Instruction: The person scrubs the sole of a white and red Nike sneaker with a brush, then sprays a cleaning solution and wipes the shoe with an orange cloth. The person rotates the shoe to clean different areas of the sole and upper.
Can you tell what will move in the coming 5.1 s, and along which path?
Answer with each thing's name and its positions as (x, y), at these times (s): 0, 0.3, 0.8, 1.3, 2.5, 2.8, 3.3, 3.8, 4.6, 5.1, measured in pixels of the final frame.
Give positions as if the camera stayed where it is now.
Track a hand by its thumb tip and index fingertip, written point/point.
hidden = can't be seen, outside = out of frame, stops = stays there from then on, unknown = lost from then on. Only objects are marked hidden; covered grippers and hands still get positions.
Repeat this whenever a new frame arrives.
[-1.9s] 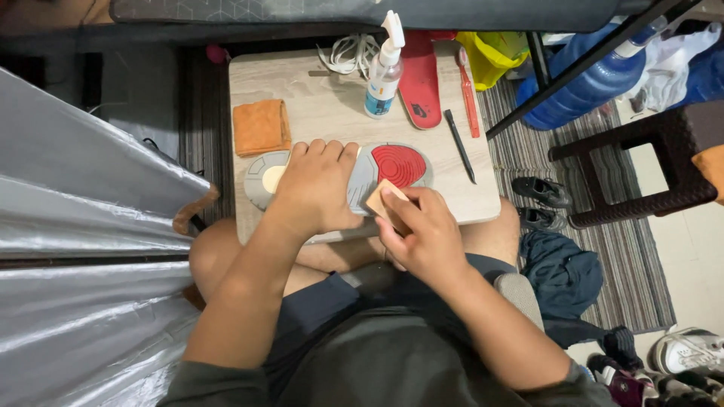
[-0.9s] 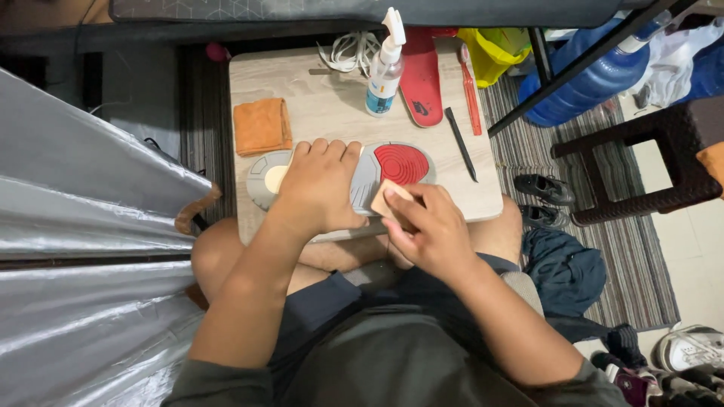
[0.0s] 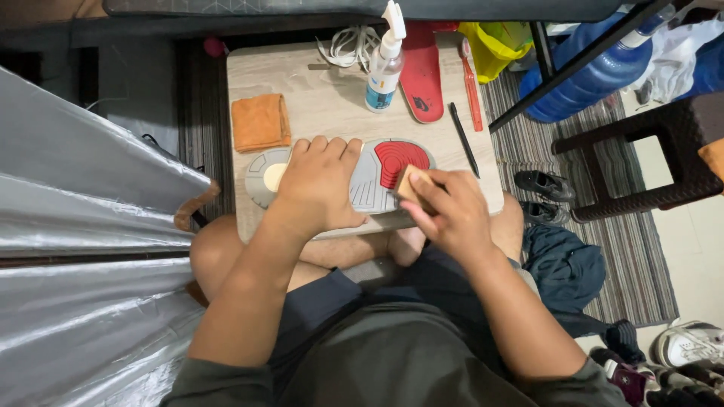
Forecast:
wooden scrub brush: (415, 187) (393, 195) (400, 181) (442, 198) (412, 213) (378, 176) (419, 212) (369, 203) (381, 183) (432, 211)
right hand: (404, 202)/(412, 179) (380, 211)/(386, 188) (388, 196)/(394, 173) (429, 212)/(441, 188) (402, 229)/(408, 199) (367, 193)/(369, 165) (409, 228)/(407, 205) (358, 222)/(356, 199) (370, 203)/(368, 178) (419, 227)/(422, 200)

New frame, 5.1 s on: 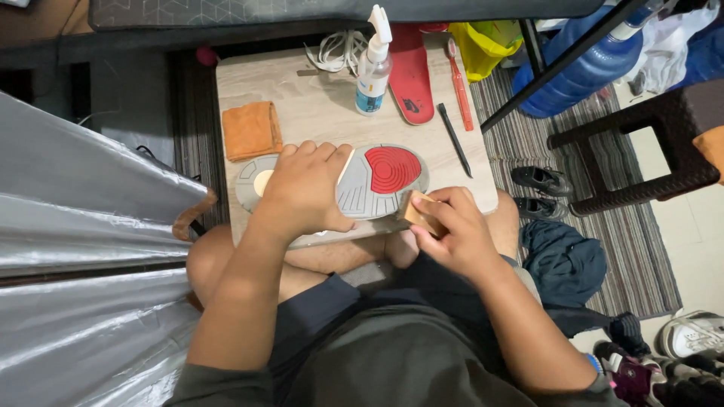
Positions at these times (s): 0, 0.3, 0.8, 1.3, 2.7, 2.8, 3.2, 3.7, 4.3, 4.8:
wooden scrub brush: (422, 213) (394, 202) (388, 208) (391, 213) (373, 173) (374, 176) (393, 238) (386, 175) (416, 225) (398, 173)
right hand: (410, 228)/(412, 202) (383, 218)/(386, 189) (377, 223)/(379, 196) (376, 226)/(384, 199) (362, 184)/(367, 159) (364, 190)/(367, 164) (385, 253)/(383, 225) (373, 187)/(379, 161) (406, 239)/(407, 212) (386, 186)/(395, 165)

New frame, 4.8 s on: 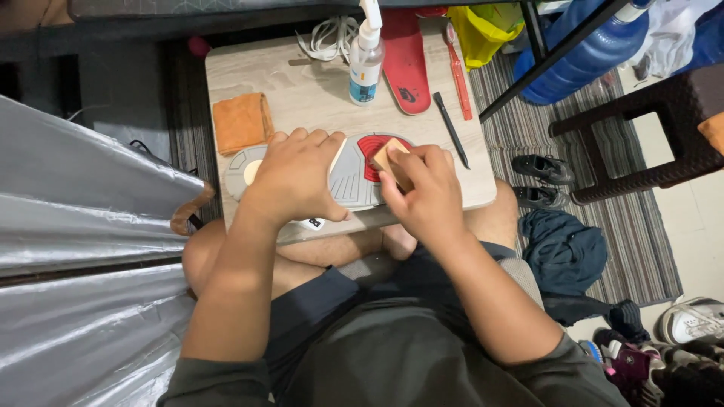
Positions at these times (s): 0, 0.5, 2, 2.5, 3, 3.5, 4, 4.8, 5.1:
wooden scrub brush: (391, 161) (393, 231) (377, 183) (376, 212) (375, 193) (383, 187) (381, 201) (405, 228) (390, 197)
right hand: (379, 173)/(389, 152) (384, 246)/(386, 221) (366, 199)/(371, 173) (368, 230)/(368, 204) (364, 209)/(369, 183) (367, 203)/(389, 168) (364, 218)/(383, 181) (388, 243)/(406, 206) (370, 211)/(387, 174)

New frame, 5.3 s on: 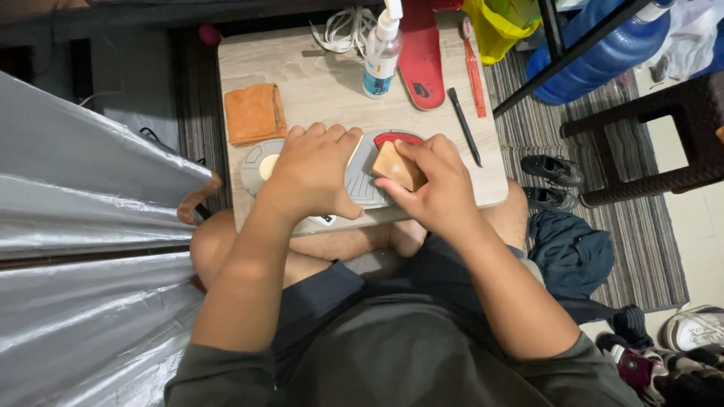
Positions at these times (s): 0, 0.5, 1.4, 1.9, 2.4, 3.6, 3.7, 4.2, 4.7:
wooden scrub brush: (396, 165) (406, 226) (393, 202) (413, 212) (389, 175) (439, 234) (426, 224) (389, 161) (411, 219)
right hand: (378, 182)/(395, 144) (392, 244)/(402, 204) (378, 219)/(391, 176) (394, 227)/(417, 189) (374, 190)/(390, 155) (417, 245)/(440, 212) (406, 237)/(432, 200) (370, 174)/(394, 141) (392, 230)/(416, 197)

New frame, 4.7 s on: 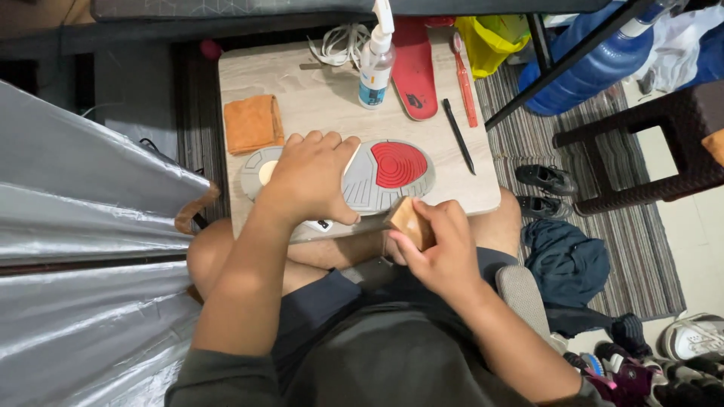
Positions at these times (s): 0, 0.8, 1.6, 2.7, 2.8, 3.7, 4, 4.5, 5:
wooden scrub brush: (408, 223) (395, 214) (373, 172) (379, 186) (390, 196) (376, 176) (417, 208) (395, 186) (392, 229)
right hand: (389, 234)/(413, 202) (377, 227)/(395, 191) (355, 184)/(375, 152) (361, 201)/(377, 165) (375, 211)/(390, 175) (361, 186)/(377, 153) (399, 221)/(416, 186) (374, 197)/(395, 164) (377, 241)/(390, 207)

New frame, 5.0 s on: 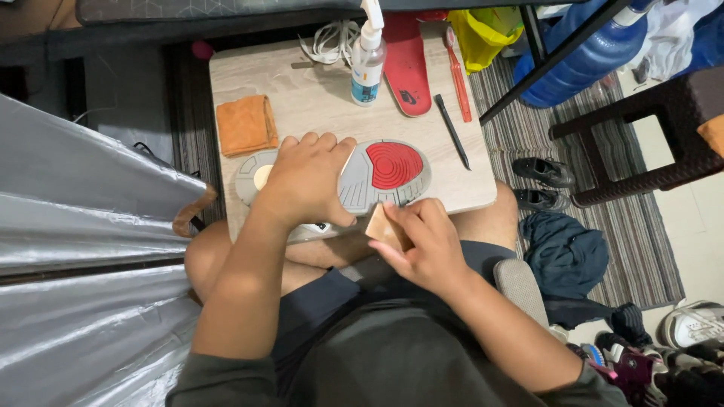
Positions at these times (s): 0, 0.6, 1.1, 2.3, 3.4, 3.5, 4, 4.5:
wooden scrub brush: (388, 228) (382, 192) (384, 228) (390, 228) (455, 190) (454, 192) (448, 180) (444, 168)
folded orange cloth: (247, 124) (247, 124) (247, 124) (247, 124) (247, 124) (247, 124) (250, 123) (159, 151)
left hand: (354, 224)/(352, 142) (357, 224)/(354, 142) (353, 223)/(351, 141) (350, 219)/(354, 141) (224, 119)/(214, 105) (234, 130)/(226, 111) (255, 139)/(228, 114) (161, 170)/(130, 139)
right hand: (373, 241)/(385, 206) (364, 207)/(379, 172) (371, 245)/(381, 207) (374, 246)/(385, 206) (440, 205)/(471, 170) (438, 224)/(472, 171) (439, 204)/(483, 167) (432, 190)/(474, 156)

